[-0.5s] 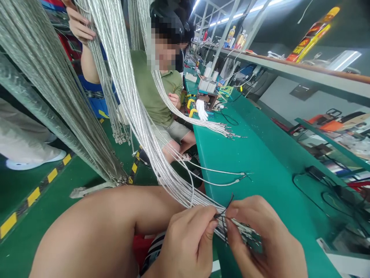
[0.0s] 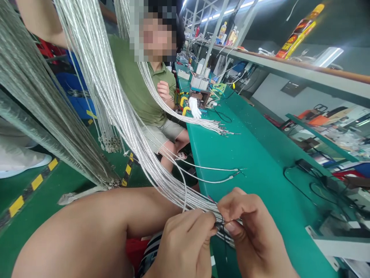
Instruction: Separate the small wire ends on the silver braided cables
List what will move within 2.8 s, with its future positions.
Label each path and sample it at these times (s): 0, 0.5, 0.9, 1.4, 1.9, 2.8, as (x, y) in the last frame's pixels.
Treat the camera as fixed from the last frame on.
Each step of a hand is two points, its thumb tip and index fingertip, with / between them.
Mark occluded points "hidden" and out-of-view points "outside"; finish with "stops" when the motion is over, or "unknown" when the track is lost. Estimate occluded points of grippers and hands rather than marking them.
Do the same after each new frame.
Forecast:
silver braided cable: (185, 202) (186, 192) (186, 199) (185, 204) (192, 201) (188, 193)
left hand: (204, 227)/(215, 236) (195, 213)/(204, 218) (200, 227)/(208, 239) (205, 230)/(214, 239) (195, 230)/(198, 214) (200, 212)/(206, 223)
right hand: (228, 216)/(229, 224) (279, 219)/(302, 208) (232, 220)/(229, 214) (251, 222)/(263, 238) (220, 211)/(217, 215) (249, 213)/(249, 204)

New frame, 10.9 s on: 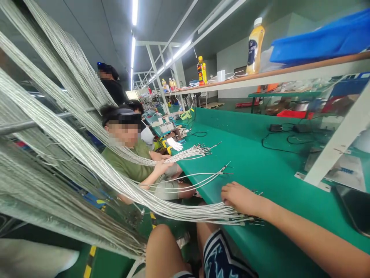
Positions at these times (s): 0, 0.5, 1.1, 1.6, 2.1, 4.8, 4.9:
silver braided cable: hidden hidden hidden hidden (217, 195) (196, 204) (198, 207)
left hand: (214, 251)/(214, 241) (200, 164)/(198, 161) (200, 159)/(199, 155) (235, 227)/(230, 220) (208, 212)/(209, 201) (215, 209)/(221, 212) (215, 207)/(220, 213)
right hand: (225, 201)/(226, 202) (227, 196)/(223, 199) (223, 194)/(222, 198) (232, 194)/(229, 197) (228, 184)/(227, 188) (219, 197)/(223, 206) (219, 196)/(221, 203)

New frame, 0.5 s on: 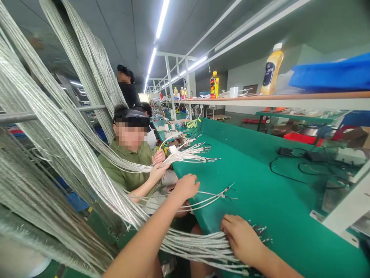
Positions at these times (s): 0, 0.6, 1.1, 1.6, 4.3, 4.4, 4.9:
silver braided cable: hidden hidden hidden (219, 229) (192, 240) (195, 246) (194, 243)
left hand: (202, 186)/(200, 181) (203, 178)/(202, 173) outside/(233, 271) (205, 251)/(208, 236) (216, 253)/(222, 258) (216, 251)/(222, 259) (214, 243)/(221, 254)
right hand: (230, 232)/(225, 236) (225, 229)/(224, 233) (237, 231)/(232, 235) (233, 216)/(231, 222) (223, 237)/(226, 250) (223, 236)/(225, 247) (218, 236)/(220, 241)

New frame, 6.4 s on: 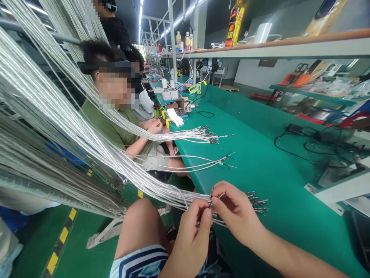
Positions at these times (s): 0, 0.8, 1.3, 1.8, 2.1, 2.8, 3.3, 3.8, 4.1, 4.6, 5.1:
silver braided cable: (185, 202) (186, 200) (185, 200) (185, 203) (186, 202) (187, 195) (184, 193) stops
left hand: (208, 210)/(212, 216) (213, 206)/(213, 212) (212, 208)/(212, 213) (213, 211)/(215, 214) (215, 212)/(215, 216) (211, 205)/(215, 208) (208, 209)/(209, 211) (207, 210)/(209, 211) (206, 210)/(206, 213) (210, 214)/(212, 213) (209, 209)/(210, 213)
right hand: (212, 198)/(213, 202) (214, 199)/(215, 203) (212, 199)/(215, 209) (216, 202)/(218, 209) (215, 199)/(222, 208) (217, 206)/(223, 212) (212, 205)/(215, 210) (210, 203)/(213, 213) (208, 205)/(212, 214) (213, 208)/(216, 215) (212, 206)/(213, 212)

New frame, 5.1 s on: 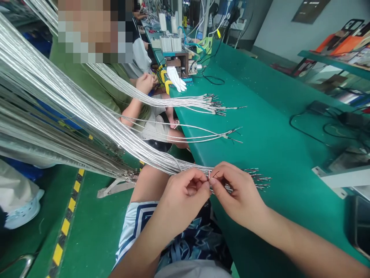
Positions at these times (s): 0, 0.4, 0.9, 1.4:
left hand: (208, 183)/(208, 187) (209, 184)/(209, 186) (208, 186)/(209, 191) (212, 188)/(214, 194)

